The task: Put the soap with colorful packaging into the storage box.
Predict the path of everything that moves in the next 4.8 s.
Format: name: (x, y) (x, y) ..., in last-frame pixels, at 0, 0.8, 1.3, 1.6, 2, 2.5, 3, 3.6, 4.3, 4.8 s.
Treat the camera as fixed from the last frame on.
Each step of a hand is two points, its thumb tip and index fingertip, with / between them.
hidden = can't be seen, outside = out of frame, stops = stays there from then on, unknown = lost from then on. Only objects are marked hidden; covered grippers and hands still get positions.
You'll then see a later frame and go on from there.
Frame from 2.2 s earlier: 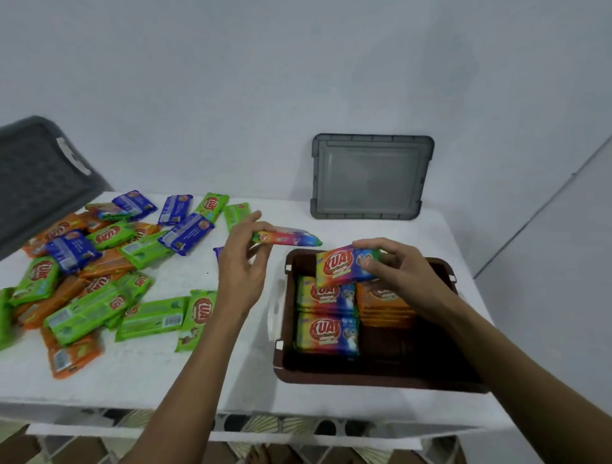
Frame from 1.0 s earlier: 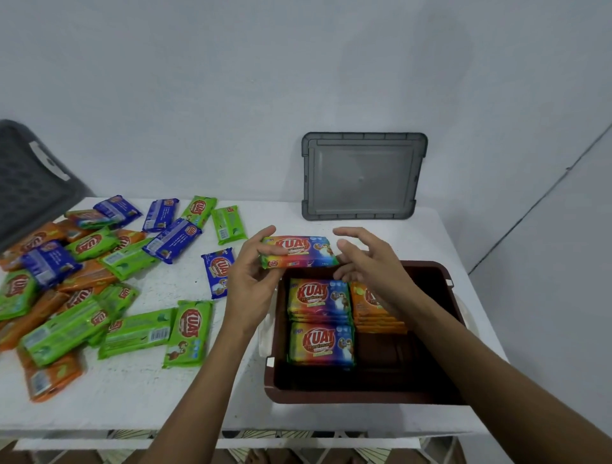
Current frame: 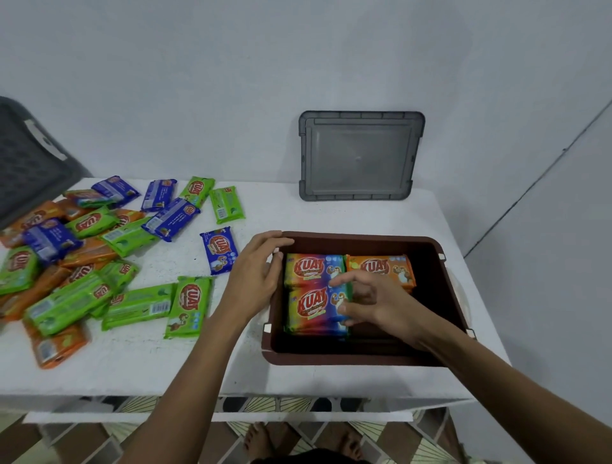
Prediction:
orange soap packet: (129, 216) (129, 216) (129, 216) (129, 216) (129, 216) (119, 223) (120, 223) (126, 190) (137, 188) (152, 184)
left hand: (277, 251)/(289, 240) (278, 258)/(285, 248) (216, 267)/(225, 256) (108, 266)/(119, 259) (44, 259)/(45, 248) (47, 258)/(46, 246) (51, 251)/(46, 243) (88, 199)/(78, 190) (91, 194)/(81, 182) (85, 189)/(69, 168)
right hand: (340, 306)/(331, 287) (327, 310)/(324, 294) (249, 243)/(246, 240) (160, 223)/(158, 224) (105, 211)/(103, 208) (112, 227)/(107, 207) (126, 223)/(124, 210) (126, 192)/(122, 182) (138, 190)/(145, 183) (145, 172)/(155, 170)

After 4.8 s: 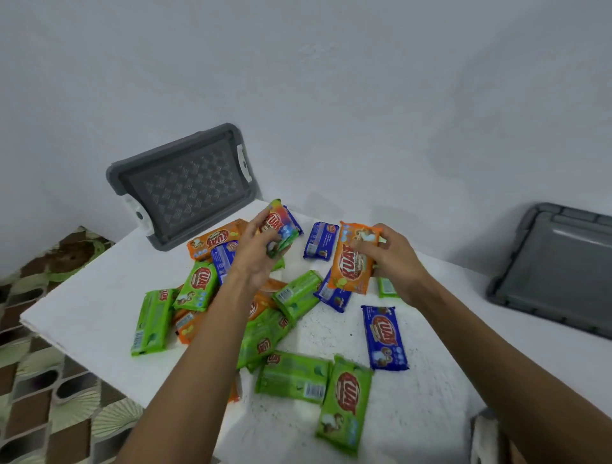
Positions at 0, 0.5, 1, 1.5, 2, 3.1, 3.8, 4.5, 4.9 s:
rainbow soap packet: (278, 227) (378, 277) (532, 392) (583, 462) outside outside outside outside outside
orange soap packet: (354, 257) (480, 346) outside outside outside outside stops
left hand: (283, 237)/(273, 210) (402, 291)/(367, 244) (559, 404)/(521, 352) outside/(579, 419) outside/(578, 428) outside (519, 459)/(526, 437) outside/(520, 442) (428, 417)/(435, 401)
right hand: (351, 242)/(357, 239) (493, 328)/(488, 310) outside outside outside outside outside outside (536, 421)/(519, 405)

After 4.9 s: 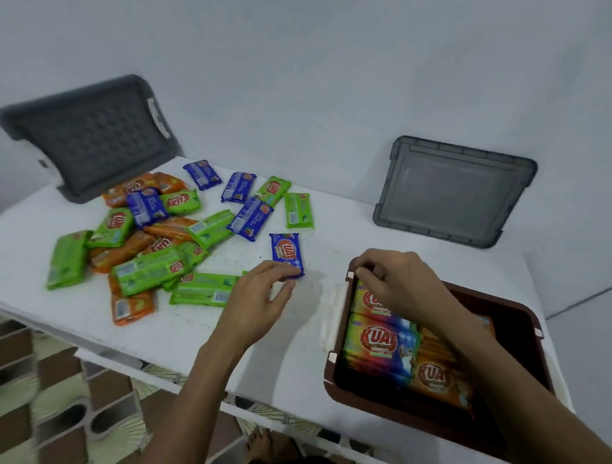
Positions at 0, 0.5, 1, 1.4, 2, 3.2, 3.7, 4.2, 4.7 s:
orange soap packet: (172, 228) (172, 228) (162, 226) (169, 226) (183, 207) (326, 222) (440, 314) (460, 370) (442, 374)
orange soap packet: (122, 251) (122, 251) (122, 251) (122, 251) (130, 242) (260, 207) (364, 255) (391, 288) (395, 291)
left hand: (291, 281)/(299, 272) (172, 269)/(172, 255) (155, 267)/(150, 250) (144, 257)/(141, 250) (142, 240)/(134, 233) (234, 201)/(236, 172) (334, 258)/(341, 221) (366, 287)/(367, 257) (372, 287)/(371, 259)
right hand: (359, 267)/(354, 263) (227, 222)/(224, 220) (168, 236)/(170, 222) (176, 242)/(172, 221) (190, 195)/(191, 195) (324, 220)/(334, 207) (462, 303)/(453, 293) (470, 371)/(468, 358) (455, 374)/(460, 363)

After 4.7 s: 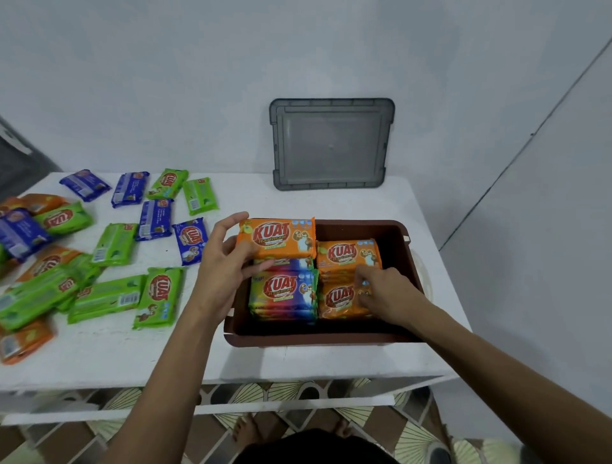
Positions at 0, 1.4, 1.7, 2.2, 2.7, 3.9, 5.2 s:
orange soap packet: (344, 298) (352, 309) hidden hidden hidden hidden hidden
orange soap packet: (277, 237) (358, 280) (349, 291) (347, 296) stops
orange soap packet: (48, 262) (48, 262) (48, 262) (48, 262) (48, 262) (28, 274) (25, 223)
orange soap packet: (24, 340) (24, 340) (24, 340) (24, 340) (24, 340) (26, 335) outside
left hand: (257, 240)/(251, 216) (270, 251)/(275, 237) (271, 255)/(275, 242) (264, 258)/(266, 243) (251, 261)/(255, 249) (40, 312)/outside outside
right hand: (353, 295)/(357, 284) (375, 274)/(367, 263) (363, 291)/(354, 279) (361, 296)/(356, 289) (332, 248)/(326, 241) (44, 271)/(26, 261) (52, 233)/(49, 218)

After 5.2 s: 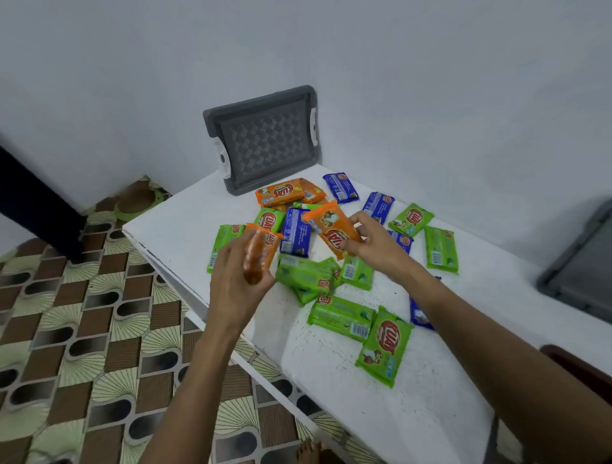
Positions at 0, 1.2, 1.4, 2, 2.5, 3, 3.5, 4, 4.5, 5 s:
orange soap packet: (334, 229) outside outside outside outside outside outside outside hidden hidden
orange soap packet: (259, 252) (576, 354) outside outside outside outside outside outside outside outside
left hand: (269, 271)/(251, 227) (541, 364)/(529, 299) (595, 397)/(586, 333) outside outside/(610, 359) outside outside outside (596, 423)/(606, 403) (590, 423)/(589, 396)
right hand: (339, 242)/(343, 228) outside outside outside outside outside outside outside outside outside

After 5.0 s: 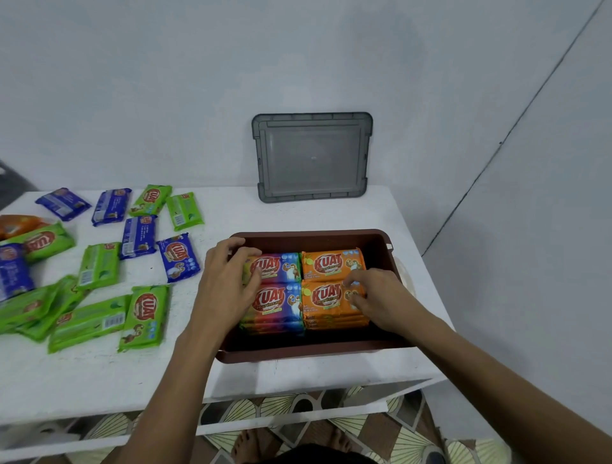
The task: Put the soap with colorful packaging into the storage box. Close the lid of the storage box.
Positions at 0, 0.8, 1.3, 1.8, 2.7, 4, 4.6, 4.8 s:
gray plastic box lid: (313, 158) (313, 158) (313, 153) (311, 159) (312, 223) (317, 289) (316, 286) (319, 266)
brown plastic storage box: (317, 297) (317, 297) (317, 297) (317, 297) (317, 297) (317, 297) (320, 320) (321, 328)
left hand: (258, 266)/(256, 251) (274, 209)/(273, 200) (265, 166)/(253, 162) (254, 156)/(255, 159) (242, 216)/(233, 204) (234, 285)/(224, 274) (252, 285)/(230, 268) (260, 261)/(237, 246)
right hand: (348, 291)/(343, 279) (346, 194)/(343, 194) (354, 156)/(360, 162) (365, 154)/(362, 159) (379, 212)/(381, 207) (390, 273)/(402, 268) (371, 278)/(389, 255) (372, 257)/(390, 238)

